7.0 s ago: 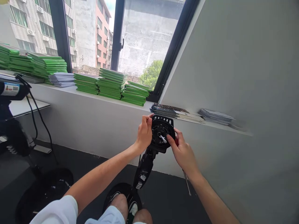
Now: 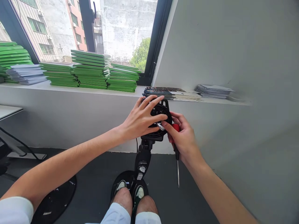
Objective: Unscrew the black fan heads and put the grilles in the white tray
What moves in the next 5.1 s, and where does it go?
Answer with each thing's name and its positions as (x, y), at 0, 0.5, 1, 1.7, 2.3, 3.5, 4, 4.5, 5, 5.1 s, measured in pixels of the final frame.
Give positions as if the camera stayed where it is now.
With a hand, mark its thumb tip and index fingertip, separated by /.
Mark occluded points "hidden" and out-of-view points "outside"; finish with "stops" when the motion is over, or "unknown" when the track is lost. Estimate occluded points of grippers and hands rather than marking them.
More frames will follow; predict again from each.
red-handled screwdriver: (177, 152) (176, 152) (208, 140) (191, 117) (190, 130) (190, 123) stops
left hand: (160, 124)/(166, 118) (161, 123)/(160, 120) (162, 122)/(161, 121) (162, 122)/(161, 121) (161, 121)/(164, 117) (160, 125)/(161, 96) stops
right hand: (162, 120)/(166, 113) (175, 115)/(173, 113) (235, 114)/(226, 136) (214, 99)/(186, 107) (208, 140)/(202, 133) (195, 127)/(202, 120) (196, 120)/(209, 120) (195, 123)/(206, 120) (199, 122)/(205, 114) (202, 117)/(210, 116)

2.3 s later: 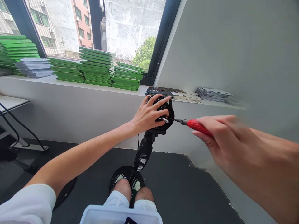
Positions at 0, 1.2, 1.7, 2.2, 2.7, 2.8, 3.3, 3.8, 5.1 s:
red-handled screwdriver: (189, 124) (189, 118) (189, 120) (188, 119) (189, 117) (189, 118) (190, 120) (200, 134) (196, 121)
left hand: (163, 118)/(166, 115) (162, 121)/(165, 96) (164, 122)/(167, 96) (159, 123)/(167, 97) (159, 124)/(167, 96) (159, 124)/(167, 96) (158, 124)/(166, 96) (162, 123)/(160, 92) (161, 123)/(163, 95)
right hand: (202, 131)/(198, 127) (193, 122)/(199, 116) (194, 116)/(205, 117) (193, 118)/(202, 117) (197, 117)/(202, 112) (199, 114)/(206, 114) (195, 115)/(205, 115) (208, 140)/(202, 137) (200, 124)/(206, 118)

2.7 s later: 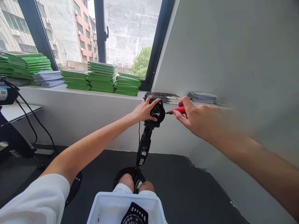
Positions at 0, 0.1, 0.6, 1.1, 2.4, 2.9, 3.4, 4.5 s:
red-handled screwdriver: (173, 112) (173, 113) (174, 114) (178, 121) (177, 114) stops
right hand: (176, 111)/(181, 108) (177, 108)/(184, 110) (175, 110)/(183, 110) (182, 123)/(180, 123) (178, 115)/(184, 112) (177, 113)/(183, 111) (176, 113)/(185, 112) (178, 114)/(181, 108)

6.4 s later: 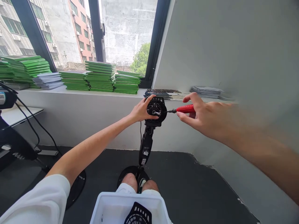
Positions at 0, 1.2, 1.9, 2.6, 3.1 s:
right hand: (178, 111)/(185, 106) (179, 110)/(186, 107) (177, 108)/(188, 109) (177, 109)/(182, 108) (176, 114)/(178, 115)

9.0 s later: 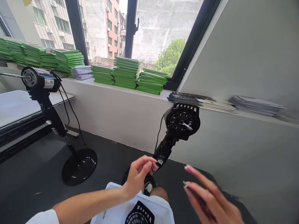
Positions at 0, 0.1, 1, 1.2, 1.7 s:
red-handled screwdriver: hidden (225, 186) (202, 122) (199, 115) (211, 131)
small silver screw: hidden (201, 164) (188, 116) hidden hidden
left hand: (153, 161)/(158, 164) (153, 144)/(158, 146) (188, 109)/(192, 110) (187, 116)/(188, 113) (189, 116)/(190, 114)

